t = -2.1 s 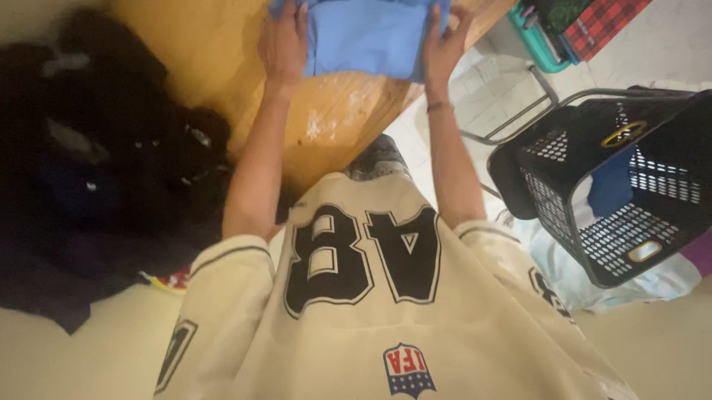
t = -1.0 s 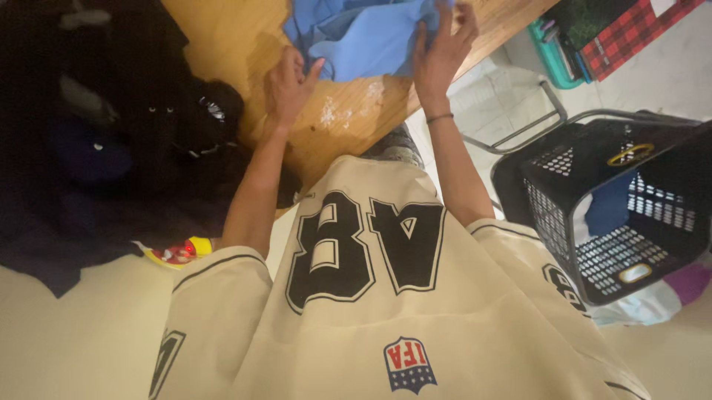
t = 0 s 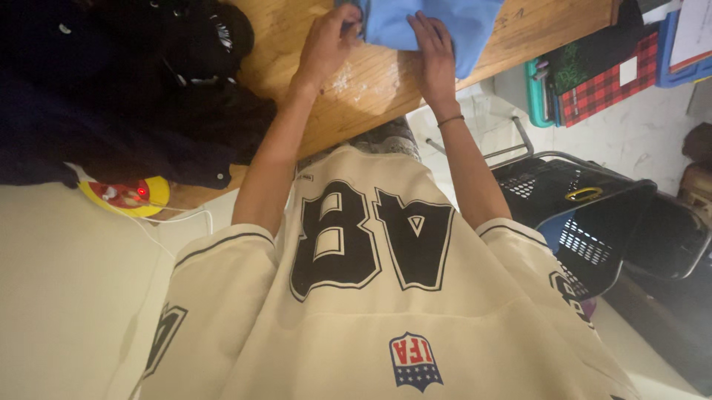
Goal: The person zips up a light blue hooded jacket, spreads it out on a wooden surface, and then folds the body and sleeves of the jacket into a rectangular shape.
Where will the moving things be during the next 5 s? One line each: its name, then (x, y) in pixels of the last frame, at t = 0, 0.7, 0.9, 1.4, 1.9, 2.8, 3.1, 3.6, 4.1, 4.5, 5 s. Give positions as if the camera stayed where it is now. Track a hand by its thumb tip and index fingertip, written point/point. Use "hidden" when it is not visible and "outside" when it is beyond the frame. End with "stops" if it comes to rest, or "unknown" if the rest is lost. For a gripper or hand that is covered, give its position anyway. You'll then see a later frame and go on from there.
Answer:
light blue hooded jacket: (423, 24) (424, 21) (420, 24) (387, 25) (379, 8) (382, 17) (383, 29) (383, 29) (393, 1) outside outside
left hand: (362, 27)/(359, 17) (355, 19)/(348, 13) (363, 36)/(348, 28) (337, 44)/(322, 14) outside (319, 47)/(307, 17) (319, 55)/(314, 35) (317, 55)/(345, 29) outside outside outside
right hand: (422, 53)/(412, 18) (426, 45)/(419, 18) (426, 48)/(418, 20) (429, 36)/(443, 11) outside (429, 78)/(449, 59) (432, 87)/(458, 60) (436, 85)/(443, 41) (447, 51)/(474, 14) (445, 30)/(467, 6) (434, 31)/outside

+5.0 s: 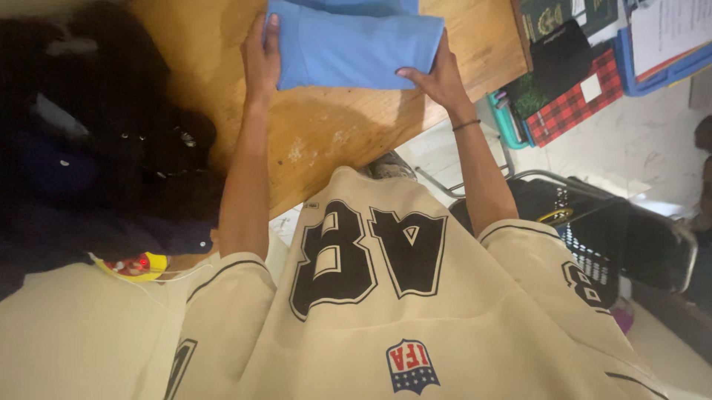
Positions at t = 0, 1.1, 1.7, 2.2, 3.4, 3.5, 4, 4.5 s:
light blue hooded jacket: (354, 42) (351, 35) (347, 42) (355, 32) (333, 40) (339, 42) stops
left hand: (273, 18)/(273, 16) (284, 20)/(272, 8) (351, 36)/(344, 4) (282, 13)/(282, 11) (338, 61)/(312, 32) (337, 65)/(312, 33) (341, 116)/(319, 70) (306, 84)/(274, 59)
right hand: (400, 68)/(431, 22) (418, 4)/outside (388, 14)/outside (397, 8)/outside (381, 10)/outside (389, 32)/outside (404, 82)/(412, 17) (414, 53)/(422, 4)

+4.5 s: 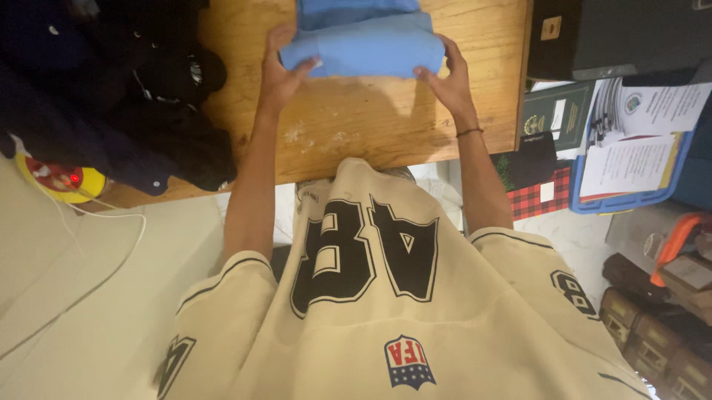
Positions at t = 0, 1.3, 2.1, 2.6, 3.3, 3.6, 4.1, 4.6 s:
light blue hooded jacket: (362, 40) (351, 42) (339, 37) (353, 46) (350, 59) (365, 56) (360, 57) (379, 48)
left hand: (319, 65)/(298, 33) (286, 15)/(262, 5) (340, 30)/outside (337, 44)/(305, 28) (368, 111)/(368, 108) (328, 42)/(318, 30) (329, 49)/(320, 37) (309, 47)/(305, 40)
right hand: (414, 74)/(429, 38) outside (363, 24)/outside (404, 56)/(416, 42) (422, 58)/(428, 66) (413, 54)/(419, 73) (422, 58)/(412, 62) (426, 50)/(438, 48)

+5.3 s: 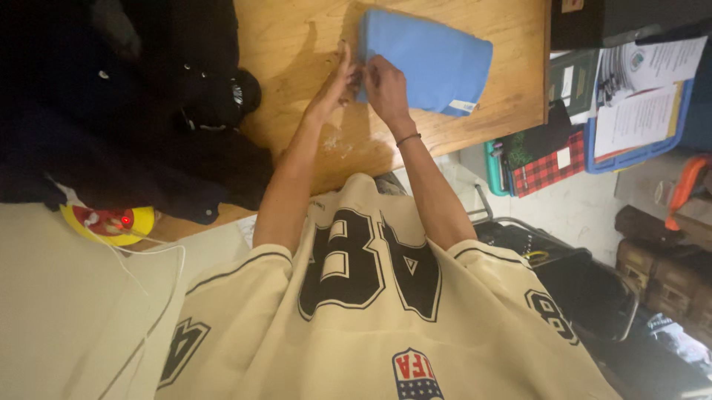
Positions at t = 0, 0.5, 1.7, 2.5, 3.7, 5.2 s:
light blue hooded jacket: (425, 62) (428, 65) (429, 65) (406, 67) (422, 94) (403, 84)
left hand: (345, 47)/(366, 69) (360, 44)/(361, 55) (390, 20)/(376, 17) (367, 14)/(356, 5) (390, 80)/(361, 63) (365, 33)/(368, 34)
right hand: (366, 68)/(371, 69) (366, 63)/(385, 64) (399, 53)/(411, 28) (470, 58)/(460, 68) (479, 116)/(482, 117) (430, 63)/(444, 57)

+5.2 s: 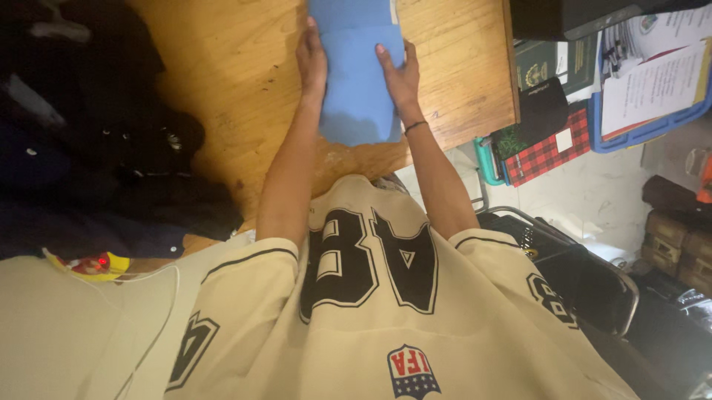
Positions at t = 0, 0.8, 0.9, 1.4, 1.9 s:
light blue hooded jacket: (358, 69) (346, 52) (339, 49) (386, 65) (369, 63)
left hand: (312, 19)/(318, 19) (322, 34)/(311, 34) (318, 40)/(300, 42) (364, 73)/(358, 64) (305, 32)/(306, 29)
right hand: (379, 45)/(396, 37) (384, 9)/(396, 2) (388, 7)/outside (445, 62)/(467, 71) (428, 57)/(412, 79)

